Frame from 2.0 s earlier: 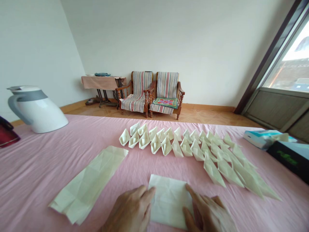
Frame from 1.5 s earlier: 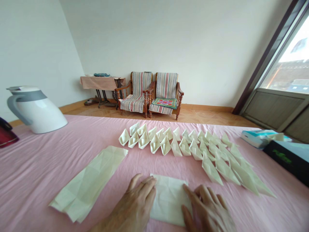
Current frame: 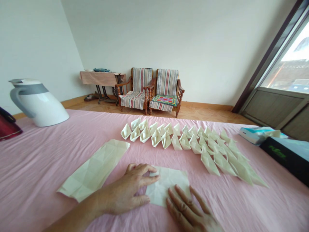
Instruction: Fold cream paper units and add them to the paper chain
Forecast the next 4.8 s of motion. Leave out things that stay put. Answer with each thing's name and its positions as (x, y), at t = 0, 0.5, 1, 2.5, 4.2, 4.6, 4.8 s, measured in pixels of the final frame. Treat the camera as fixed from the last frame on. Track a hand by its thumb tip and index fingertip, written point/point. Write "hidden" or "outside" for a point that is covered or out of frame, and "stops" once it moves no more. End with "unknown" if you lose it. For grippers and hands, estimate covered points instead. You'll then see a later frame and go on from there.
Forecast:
cream paper sheet: (168, 187) (168, 188) (168, 189) (171, 187) (177, 209) (175, 202) (175, 195)
left hand: (148, 201)/(165, 179) (148, 201)/(164, 179) (148, 203)/(162, 180) (164, 201)/(164, 207) (166, 209)/(174, 210) (160, 205)/(160, 215) (160, 204)/(156, 210)

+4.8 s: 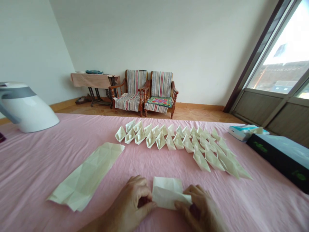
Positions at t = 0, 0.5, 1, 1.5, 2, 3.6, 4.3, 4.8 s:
left hand: (155, 204)/(150, 210) (149, 203)/(148, 202) (152, 200)/(158, 193) (152, 201)/(160, 191) (151, 199)/(160, 197) (153, 202)/(160, 192) (160, 209)/(164, 211) (166, 214)/(172, 213)
right hand: (178, 200)/(181, 208) (176, 189)/(178, 175) (175, 190)/(178, 176) (183, 183)/(182, 174) (164, 209)/(157, 191) unknown

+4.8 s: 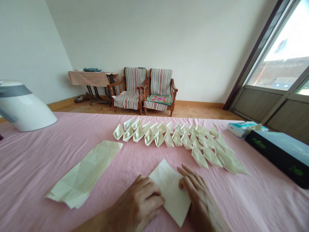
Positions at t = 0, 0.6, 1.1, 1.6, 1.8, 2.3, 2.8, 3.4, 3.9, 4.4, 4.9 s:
cream paper sheet: (170, 189) (167, 184) (165, 184) (165, 184) (165, 184) (166, 183) (167, 182) (166, 182) (169, 182) (165, 183) (165, 183)
left hand: (163, 210)/(169, 209) (161, 209)/(164, 212) (161, 208)/(162, 215) (161, 208)/(166, 206) (162, 207)/(167, 205) (162, 207)/(172, 203) (163, 208)/(168, 207) (152, 193)/(165, 191) (156, 187)/(158, 189) (164, 204)/(163, 209) (159, 196)/(151, 195)
right hand: (188, 189)/(179, 186) (183, 200)/(179, 202) (179, 189)/(181, 197) (179, 188)/(180, 195) (179, 187)/(180, 194) (185, 185)/(182, 180) (169, 215)/(163, 200) (178, 206)/(176, 191) (180, 205)/(171, 198) (173, 202)/(168, 202) (174, 212)/(168, 206)

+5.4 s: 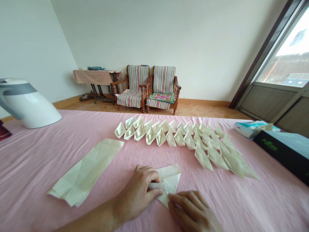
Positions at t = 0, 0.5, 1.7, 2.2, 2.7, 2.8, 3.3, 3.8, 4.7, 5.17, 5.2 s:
left hand: (161, 193)/(158, 191) (160, 188)/(157, 186) (164, 196)/(168, 196) (167, 201)/(169, 195) (166, 206)/(164, 215) (166, 210)/(164, 217) (165, 201)/(162, 209) (160, 208)/(165, 212) (163, 211)/(165, 214) (161, 207)/(168, 211) (162, 208)/(169, 210)
right hand: (177, 209)/(168, 206) (178, 210)/(167, 203) (176, 211)/(163, 213) (183, 211)/(173, 215) (190, 205)/(176, 195) (189, 202)/(176, 186) (176, 194)/(171, 205) (170, 201)/(171, 210) (174, 198)/(169, 201) (178, 197)/(170, 186) (177, 197)/(170, 183)

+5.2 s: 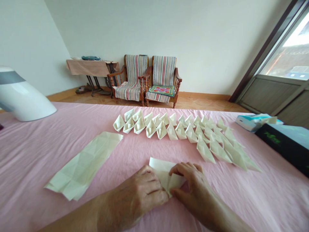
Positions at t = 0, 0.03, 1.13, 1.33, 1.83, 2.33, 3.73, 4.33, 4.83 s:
left hand: (163, 201)/(169, 204) (163, 201)/(170, 203) (160, 202)/(170, 207) (162, 206)/(163, 210) (158, 204)/(169, 209) (161, 209)/(171, 210) (170, 206)/(170, 187) (175, 197)/(173, 194) (175, 192)/(177, 168)
right hand: (179, 190)/(171, 179) (179, 190)/(171, 177) (184, 178)/(174, 172) (178, 208)/(168, 198) (183, 195)/(177, 178) (178, 197)/(167, 187) (182, 173)/(179, 161) (180, 167)/(178, 171) (175, 170)/(171, 177)

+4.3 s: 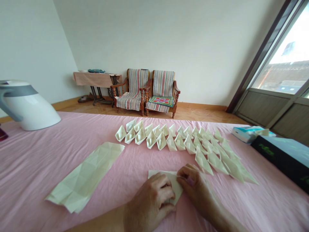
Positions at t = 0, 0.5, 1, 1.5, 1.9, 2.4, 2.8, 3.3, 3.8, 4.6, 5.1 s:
left hand: (176, 211)/(174, 207) (175, 204)/(177, 179) (170, 198)/(171, 180) (163, 185)/(169, 184) (165, 183)/(166, 189) (158, 185)/(159, 187) (155, 186)/(152, 190) (161, 183)/(159, 183) (158, 186)/(161, 173) (154, 182)/(157, 180) (156, 179)/(164, 184)
right hand: (180, 179)/(178, 183) (175, 181)/(172, 189) (176, 182)/(171, 185) (175, 184)/(169, 187) (178, 190)/(174, 194) (189, 195)/(181, 192) (194, 189)/(188, 196) (163, 202)/(159, 180) (177, 194)/(177, 184) (186, 189)/(183, 169) (188, 187)/(182, 190)

